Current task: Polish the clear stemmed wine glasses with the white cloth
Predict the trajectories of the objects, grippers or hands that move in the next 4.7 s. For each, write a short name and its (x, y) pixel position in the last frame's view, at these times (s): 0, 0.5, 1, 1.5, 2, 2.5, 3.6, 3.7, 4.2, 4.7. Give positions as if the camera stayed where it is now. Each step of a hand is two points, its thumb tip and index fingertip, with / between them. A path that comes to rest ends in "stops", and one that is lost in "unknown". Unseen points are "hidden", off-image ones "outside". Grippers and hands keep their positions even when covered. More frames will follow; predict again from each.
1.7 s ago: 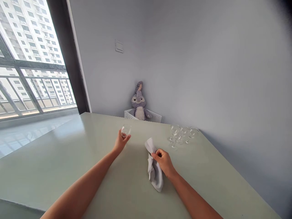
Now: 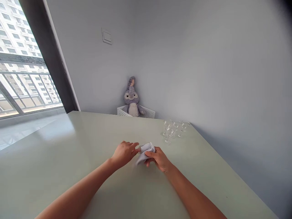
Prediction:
white cloth: (146, 153) (146, 159) (144, 156) (155, 139) (149, 149) (145, 146) (147, 152) (141, 159) (143, 162) (144, 161)
clear stemmed wine glass: (143, 148) (140, 156) (142, 152) (137, 146) (147, 155) (141, 146) (134, 144) (135, 145) (133, 148) hidden
left hand: (141, 151)/(140, 150) (140, 154)/(136, 164) (139, 156)/(135, 158) (136, 148)/(131, 155) (142, 158)/(145, 152) (134, 151)/(138, 139) (133, 140)/(129, 137) (140, 150)/(134, 140) (137, 149)/(130, 139) (148, 164)/(142, 149)
right hand: (147, 152)/(145, 154) (147, 163)/(145, 162) (145, 162)/(142, 160) (156, 145)/(151, 144) (151, 144)/(148, 150) (148, 149)/(145, 146) (147, 149)/(146, 152) (141, 154)/(140, 155) (148, 155)/(145, 151) unknown

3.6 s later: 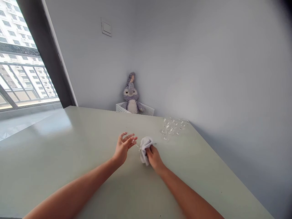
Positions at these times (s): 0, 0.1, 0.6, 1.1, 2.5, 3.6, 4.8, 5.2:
white cloth: (146, 149) (139, 155) (142, 159) (143, 158) (141, 158) (149, 152) (151, 149) (150, 149)
clear stemmed wine glass: (133, 141) (134, 141) (132, 145) hidden (178, 130) (175, 130) stops
left hand: (132, 137)/(128, 134) (140, 147)/(133, 137) (136, 146)/(130, 136) (147, 160)/(142, 146) (139, 155)/(143, 144) (140, 149)/(140, 149) (134, 145)/(138, 139) (134, 144)/(138, 140)
right hand: (146, 146)/(145, 149) (140, 150)/(138, 151) (147, 152)/(144, 148) unknown

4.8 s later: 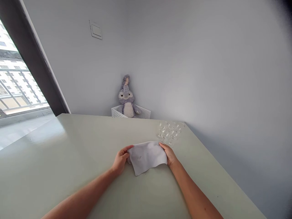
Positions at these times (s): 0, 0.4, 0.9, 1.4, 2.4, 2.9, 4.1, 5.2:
white cloth: (147, 157) (147, 157) (147, 156) (141, 153) (134, 161) (126, 161) (108, 126) (108, 157)
left hand: (130, 155)/(133, 147) (129, 154)/(133, 148) (128, 149)/(130, 149) (119, 142)/(122, 142) (113, 148)/(117, 146) (123, 132)/(124, 131) (117, 130)/(113, 126) (111, 174)/(114, 160)
right hand: (159, 143)/(157, 146) (159, 143)/(158, 146) (159, 145)/(158, 146) (160, 147)/(159, 148) (150, 164)/(146, 161) (144, 181)/(138, 180) (147, 156)/(145, 157) (145, 156)/(143, 156)

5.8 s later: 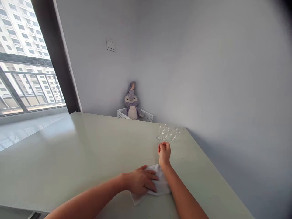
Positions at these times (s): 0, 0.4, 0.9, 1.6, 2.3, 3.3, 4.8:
white cloth: (153, 182) (143, 176) stops
clear stemmed wine glass: (171, 136) (171, 136) (171, 136) (171, 136) (171, 136) (171, 137) (90, 133)
clear stemmed wine glass: (162, 134) (162, 137) (138, 139) (108, 126) (98, 124) stops
clear stemmed wine glass: (162, 130) (162, 130) (162, 132) (141, 137) (128, 141) hidden (93, 128)
clear stemmed wine glass: (169, 131) (169, 131) (169, 131) (169, 131) (169, 131) (169, 131) (140, 139)
left hand: (146, 190)/(158, 193) (140, 156)/(147, 153) (140, 148)/(139, 142) (111, 130)/(111, 130) (129, 147)/(129, 145) unknown
right hand: (160, 145)/(160, 143) (159, 145)/(160, 140) (159, 142)/(163, 137) (138, 143)/(138, 142) (134, 153)/(131, 149) (168, 147)/(169, 142) (137, 145)/(136, 142)

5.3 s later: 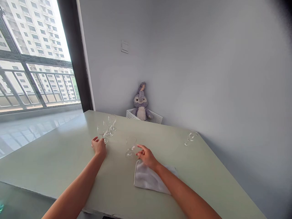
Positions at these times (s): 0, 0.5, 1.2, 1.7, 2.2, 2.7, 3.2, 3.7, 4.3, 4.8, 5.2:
white cloth: (152, 177) (152, 177) (152, 177) (152, 177) (152, 177) (154, 175) (155, 144) (204, 155) (144, 128) (195, 142) (205, 161)
clear stemmed wine glass: (131, 148) (129, 146) (104, 143) (98, 140) stops
clear stemmed wine glass: (190, 139) (191, 140) (170, 141) (150, 145) (112, 137) stops
left hand: (104, 139)/(98, 138) (131, 157)/(129, 146) (110, 144)/(109, 144) (99, 148)/(95, 144) unknown
right hand: (140, 153)/(139, 146) (186, 141)/(191, 139) (164, 144)/(164, 143) (146, 150)/(145, 148) (139, 159)/(135, 157) (157, 183)/(149, 182) (153, 148)/(150, 144) (200, 152)/(199, 149) (141, 132)/(140, 129) (191, 142)/(190, 139) (199, 157)/(198, 153)

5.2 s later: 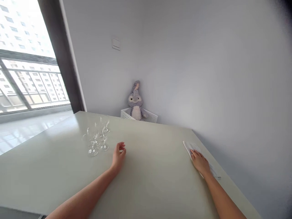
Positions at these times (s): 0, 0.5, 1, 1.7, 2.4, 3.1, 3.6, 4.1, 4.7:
white cloth: (198, 158) (189, 166) (189, 166) (156, 154) (142, 169) (147, 170) (148, 160) (150, 166) (147, 160)
clear stemmed wine glass: (103, 140) (103, 140) (104, 141) (140, 145) (138, 145) (144, 148) (151, 146) (152, 152) (150, 151)
left hand: (125, 150)/(124, 145) (104, 149)/(101, 147) (110, 145)/(105, 140) (135, 140)/(137, 141) (139, 145)/(140, 143) (142, 147)/(145, 143) (144, 150)/(144, 150) (141, 154)/(141, 148) (140, 150)/(141, 144)
right hand: (193, 155)/(192, 150) (182, 164)/(180, 159) (181, 164)/(179, 160) (157, 148)/(154, 145) (142, 161)/(140, 156) (152, 151)/(148, 153) (150, 153)/(148, 155) (152, 159)/(149, 158) (147, 158)/(146, 157)

